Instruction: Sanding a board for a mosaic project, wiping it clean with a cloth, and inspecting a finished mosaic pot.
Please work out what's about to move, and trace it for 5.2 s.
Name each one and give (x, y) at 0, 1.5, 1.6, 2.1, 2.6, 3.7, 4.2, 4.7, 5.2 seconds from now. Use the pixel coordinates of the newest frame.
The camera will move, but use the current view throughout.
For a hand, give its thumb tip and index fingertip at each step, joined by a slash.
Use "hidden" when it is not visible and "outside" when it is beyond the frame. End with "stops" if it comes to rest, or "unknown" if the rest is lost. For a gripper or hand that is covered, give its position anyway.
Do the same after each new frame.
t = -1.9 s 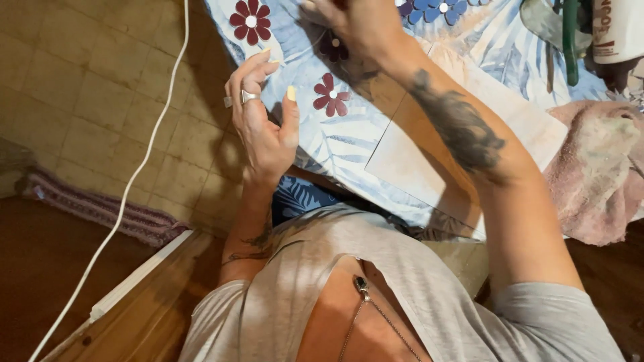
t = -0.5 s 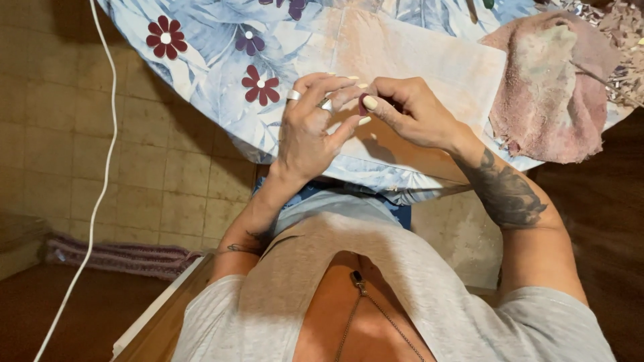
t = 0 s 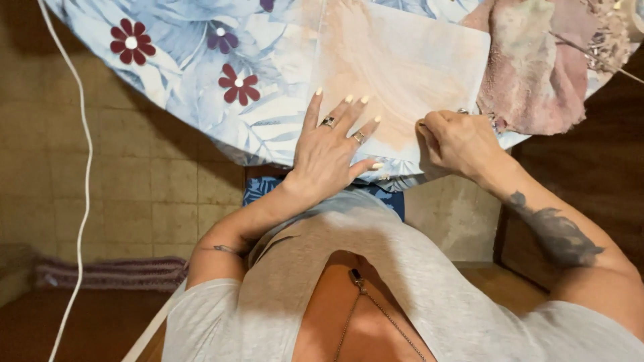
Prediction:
small maroon petal-shaped mosaic tile: (420, 125) hidden hidden hidden hidden (407, 126) (403, 111) (411, 121) hidden
left hand: (378, 163)/(376, 121) (379, 173)/(376, 123) (380, 172)/(376, 123) (380, 175)/(376, 120) (381, 175)/(376, 120) (403, 131)/(394, 125) (370, 137)/(368, 100) stops
right hand: (422, 133)/(432, 131) (401, 109)/(411, 107) (357, 62)/(364, 58) (418, 132)/(426, 130) (409, 115)/(415, 111) (410, 118)/(411, 138) (410, 106)/(404, 126) (416, 123)/(428, 127) (375, 72)/(393, 83)

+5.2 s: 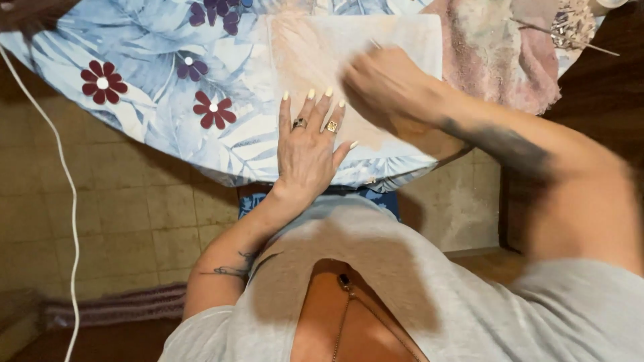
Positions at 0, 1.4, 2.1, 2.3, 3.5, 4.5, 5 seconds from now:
left hand: (350, 144)/(340, 107) (360, 119)/(356, 106) (355, 157)/(337, 110) (356, 161)/(335, 114) (354, 115)/(346, 89) (352, 161)/(342, 116) (355, 168)/(340, 117)
right hand: (348, 79)/(368, 86) (369, 105)/(378, 118) (306, 40)/(319, 50) (314, 61)/(330, 67) (364, 105)/(363, 114) (298, 20)/(310, 28) (383, 111)/(385, 116)

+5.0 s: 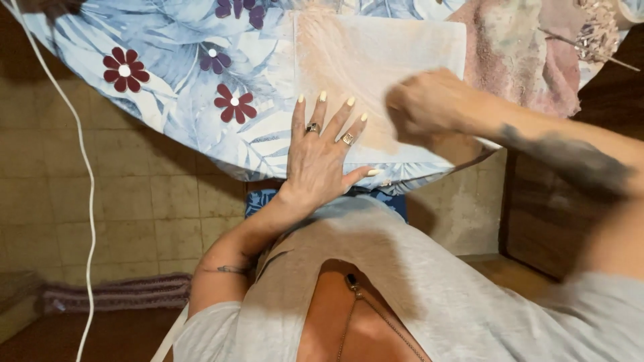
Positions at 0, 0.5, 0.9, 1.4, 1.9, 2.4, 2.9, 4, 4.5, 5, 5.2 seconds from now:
small maroon petal-shaped mosaic tile: hidden hidden hidden hidden hidden (422, 113) (394, 126) (433, 126) hidden hidden hidden
left hand: (374, 170)/(364, 119) (375, 174)/(365, 121) (377, 173)/(366, 117) (376, 177)/(365, 119) (376, 176)/(365, 118) (384, 156)/(377, 109) (395, 141)/(401, 110) (373, 162)/(368, 118) (369, 166)/(365, 121) stops
right hand: (405, 115)/(407, 120) (415, 136)/(430, 131) (413, 120)/(416, 118) (364, 91)/(382, 98) (315, 29)/(322, 28) (429, 111)/(433, 115) (390, 120)/(390, 132) (444, 130)/(452, 134) (350, 64)/(363, 76) (327, 46)/(338, 52) (350, 70)/(369, 83)

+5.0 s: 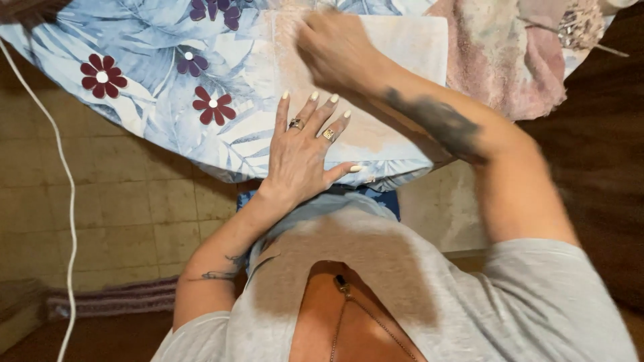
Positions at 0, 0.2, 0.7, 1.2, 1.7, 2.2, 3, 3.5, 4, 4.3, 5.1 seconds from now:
small maroon petal-shaped mosaic tile: hidden hidden (377, 111) (388, 114) hidden hidden hidden hidden (367, 109) (360, 124) (359, 120)
left hand: (356, 164)/(345, 118) (357, 163)/(345, 115) (368, 135)/(364, 98) (372, 135)/(361, 120) (355, 154)/(355, 116) (352, 153)/(355, 115) (353, 152)/(354, 115) (354, 156)/(353, 117) (367, 120)/(369, 101) (362, 106)/(368, 114) (354, 120)/(358, 113)
right hand: (304, 42)/(315, 47) (329, 65)/(349, 78) (383, 116)/(399, 124) (391, 123)/(404, 123) (287, 29)/(312, 46) (407, 119)/(420, 127) (358, 86)/(367, 86) (435, 131)/(433, 127) (374, 114)/(364, 127) (368, 121)/(360, 134) (371, 112)/(354, 126)

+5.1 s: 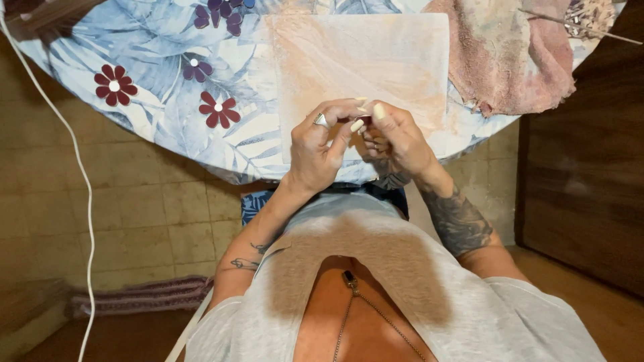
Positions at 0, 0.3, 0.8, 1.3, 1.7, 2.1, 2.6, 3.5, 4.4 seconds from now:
small maroon petal-shaped mosaic tile: (365, 119) (360, 102) (367, 90) (374, 77) (380, 68) (352, 105) (366, 98) (357, 113) hidden
left hand: (359, 118)/(363, 111) (349, 132)/(341, 119) (357, 154)/(349, 117) (357, 159)/(349, 119) (353, 150)/(346, 111) (342, 119)/(352, 92) (348, 119)/(352, 101) (355, 122)/(353, 99) (343, 151)/(338, 114)
right hand: (376, 110)/(360, 125) (362, 99)/(373, 107) (336, 76)/(347, 75) (293, 73)/(301, 73) (389, 71)/(409, 75) (362, 96)/(370, 119) (359, 98)/(365, 107) (361, 103)/(360, 128) (304, 41)/(319, 46)

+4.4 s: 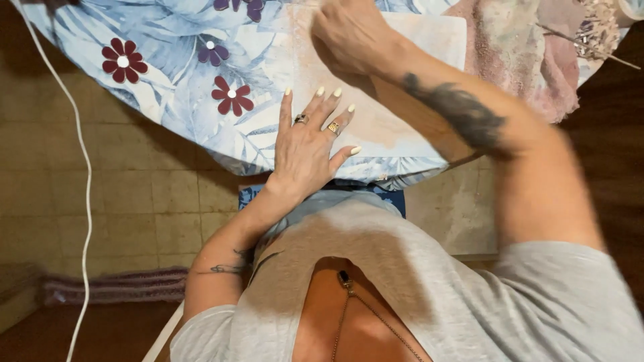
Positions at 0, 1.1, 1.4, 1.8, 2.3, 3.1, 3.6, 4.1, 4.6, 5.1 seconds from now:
small maroon petal-shaped mosaic tile: hidden (376, 108) (374, 105) (371, 101) (368, 96) (363, 115) (367, 114) (370, 113) (374, 112) (381, 108)
left hand: (353, 148)/(351, 111) (370, 121)/(360, 112) (357, 149)/(353, 113) (360, 158)/(351, 115) (351, 114)/(344, 128) (358, 125)/(370, 105) (348, 137)/(351, 111) (348, 140)/(350, 116) (369, 127)/(373, 95) (375, 122)/(373, 105)
right hand: (323, 33)/(337, 40) (382, 108)/(394, 119) (386, 111)/(397, 109) (342, 70)/(363, 78) (373, 104)/(364, 111) (368, 120)/(353, 129) (422, 122)/(429, 122) (362, 92)/(382, 96) (378, 112)/(384, 126) (381, 108)/(387, 116)

